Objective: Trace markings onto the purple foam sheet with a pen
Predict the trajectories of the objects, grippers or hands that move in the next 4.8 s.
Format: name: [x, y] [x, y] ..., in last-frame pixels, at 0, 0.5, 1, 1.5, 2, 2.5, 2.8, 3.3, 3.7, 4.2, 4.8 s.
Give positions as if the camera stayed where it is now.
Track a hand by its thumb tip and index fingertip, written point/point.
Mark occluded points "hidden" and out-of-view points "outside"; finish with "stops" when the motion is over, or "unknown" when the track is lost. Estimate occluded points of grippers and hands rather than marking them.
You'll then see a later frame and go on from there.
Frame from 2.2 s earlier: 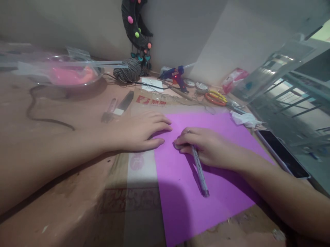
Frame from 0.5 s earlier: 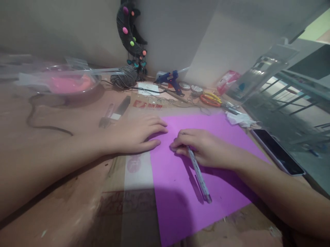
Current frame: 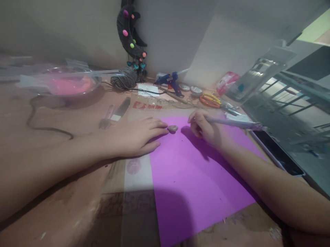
grey pen: [229, 123] [228, 125] [227, 128] [201, 154] [252, 113] [233, 112] [229, 114] [229, 118] [228, 122] [202, 135] [202, 136]
small grey eraser: [173, 128] [173, 128] [173, 128] [188, 140] [190, 116] [195, 118] [195, 118] [196, 119] [194, 118] [190, 118] [190, 118]
left hand: [162, 146]/[169, 136] [168, 157]/[173, 140] [155, 125]/[157, 120] [155, 126]/[157, 121] [155, 126]/[157, 121] [166, 138]/[170, 127] [238, 226]/[234, 201] outside [156, 131]/[156, 128] stops

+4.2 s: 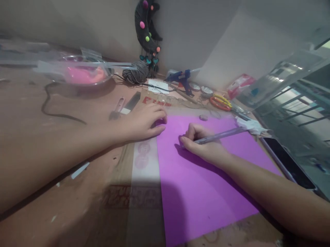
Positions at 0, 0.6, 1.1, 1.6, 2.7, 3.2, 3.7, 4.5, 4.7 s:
grey pen: [214, 137] [214, 139] [214, 138] [216, 134] [216, 123] [212, 111] [206, 111] stops
purple foam sheet: [211, 174] [211, 174] [211, 174] [211, 174] [208, 171] [208, 170] [207, 167] stops
left hand: [165, 127]/[164, 125] [165, 127]/[164, 125] [165, 127]/[164, 125] [165, 127]/[164, 125] [162, 123]/[164, 117] [163, 125]/[165, 121] stops
right hand: [178, 141]/[193, 143] [178, 143]/[192, 145] [179, 141]/[192, 144] [183, 137]/[196, 141] [202, 114]/[204, 113] [180, 114]/[189, 114] [180, 113]/[190, 116] stops

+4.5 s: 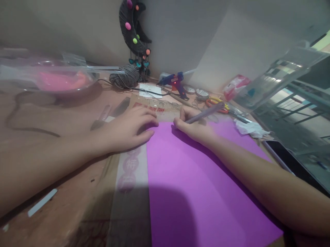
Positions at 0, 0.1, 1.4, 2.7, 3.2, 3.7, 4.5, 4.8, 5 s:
grey pen: [201, 115] [202, 115] [204, 116] [207, 119] [206, 120] [210, 118] [213, 125] stops
left hand: [154, 132]/[156, 128] [154, 132]/[156, 129] [154, 131]/[157, 128] [154, 131]/[156, 129] [154, 132]/[157, 129] [154, 131]/[156, 129] [145, 124]/[152, 120] stops
right hand: [174, 121]/[185, 123] [175, 121]/[185, 123] [177, 122]/[188, 125] [179, 125]/[191, 127] [178, 126]/[191, 129] [179, 125]/[191, 128] [183, 127]/[194, 131] stops

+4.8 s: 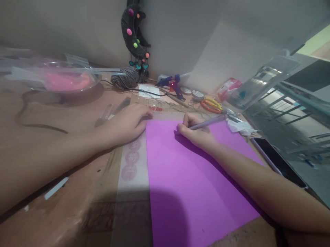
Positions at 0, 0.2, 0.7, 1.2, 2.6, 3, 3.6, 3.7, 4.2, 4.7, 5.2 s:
grey pen: [205, 123] [205, 124] [205, 125] [206, 129] [208, 123] [209, 123] [209, 137] [208, 137] [207, 137] [206, 136] [207, 134]
left hand: [146, 121]/[151, 119] [146, 121]/[151, 119] [146, 121]/[150, 119] [146, 122]/[151, 120] [154, 136]/[159, 133] stops
right hand: [178, 125]/[189, 128] [178, 126]/[189, 128] [179, 127]/[189, 130] [177, 132]/[190, 135] [194, 120]/[198, 120] [187, 117]/[197, 118] [170, 143]/[187, 144] [170, 144]/[187, 144] [175, 141]/[188, 144] [175, 139]/[188, 142] [175, 138]/[188, 140]

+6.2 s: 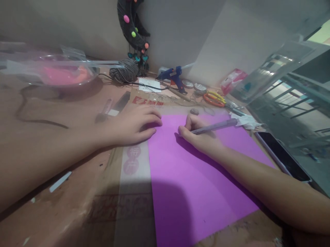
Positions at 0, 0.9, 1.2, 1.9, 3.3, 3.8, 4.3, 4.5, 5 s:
grey pen: [211, 127] [240, 108] [237, 106] [230, 99] outside outside [258, 70] [253, 79] [216, 134]
small grey eraser: [194, 111] [194, 111] [194, 111] hidden outside [284, 25] [212, 71] [206, 80] [190, 126]
purple foam sheet: [203, 172] [203, 172] [210, 169] [196, 167] hidden hidden [203, 156] [203, 156] [219, 174]
translucent white sheet: [136, 171] [136, 171] [136, 171] [249, 152] hidden hidden [151, 195] stops
left hand: [156, 129]/[161, 127] [146, 111]/[149, 111] [158, 139]/[160, 110] [134, 101]/[137, 104] unknown
right hand: [179, 129]/[191, 132] [209, 93]/[202, 98] [219, 99]/[206, 102] [224, 98]/[224, 96] outside [286, 35]/outside [219, 74]/[228, 63] [218, 81]/[225, 72] [195, 127]/[191, 127]

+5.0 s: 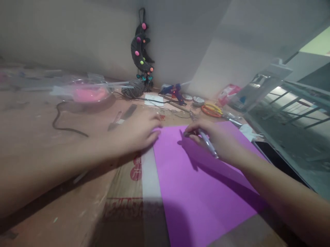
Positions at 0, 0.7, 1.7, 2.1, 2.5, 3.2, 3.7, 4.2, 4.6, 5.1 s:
grey pen: [206, 141] [183, 136] [193, 142] [192, 140] [182, 131] [182, 130] [172, 128] [170, 128] [170, 130] [192, 149]
small grey eraser: [187, 134] [174, 132] [181, 141] [180, 139] [172, 131] [170, 130] hidden hidden hidden [180, 149]
purple foam sheet: [207, 175] [205, 175] [208, 177] [208, 180] [208, 180] [208, 180] [208, 180] [208, 180] [209, 181] [208, 183]
left hand: [163, 140]/[162, 139] [170, 164]/[174, 157] [169, 165]/[176, 160] stops
right hand: [189, 135]/[186, 135] [178, 135]/[178, 138] [182, 139]/[181, 142] [183, 140]/[182, 142] [177, 135]/[177, 135] [176, 133]/[175, 134] [170, 131]/[169, 132] [168, 131]/[169, 131] [169, 134]/[169, 132] [185, 151]/[186, 153]

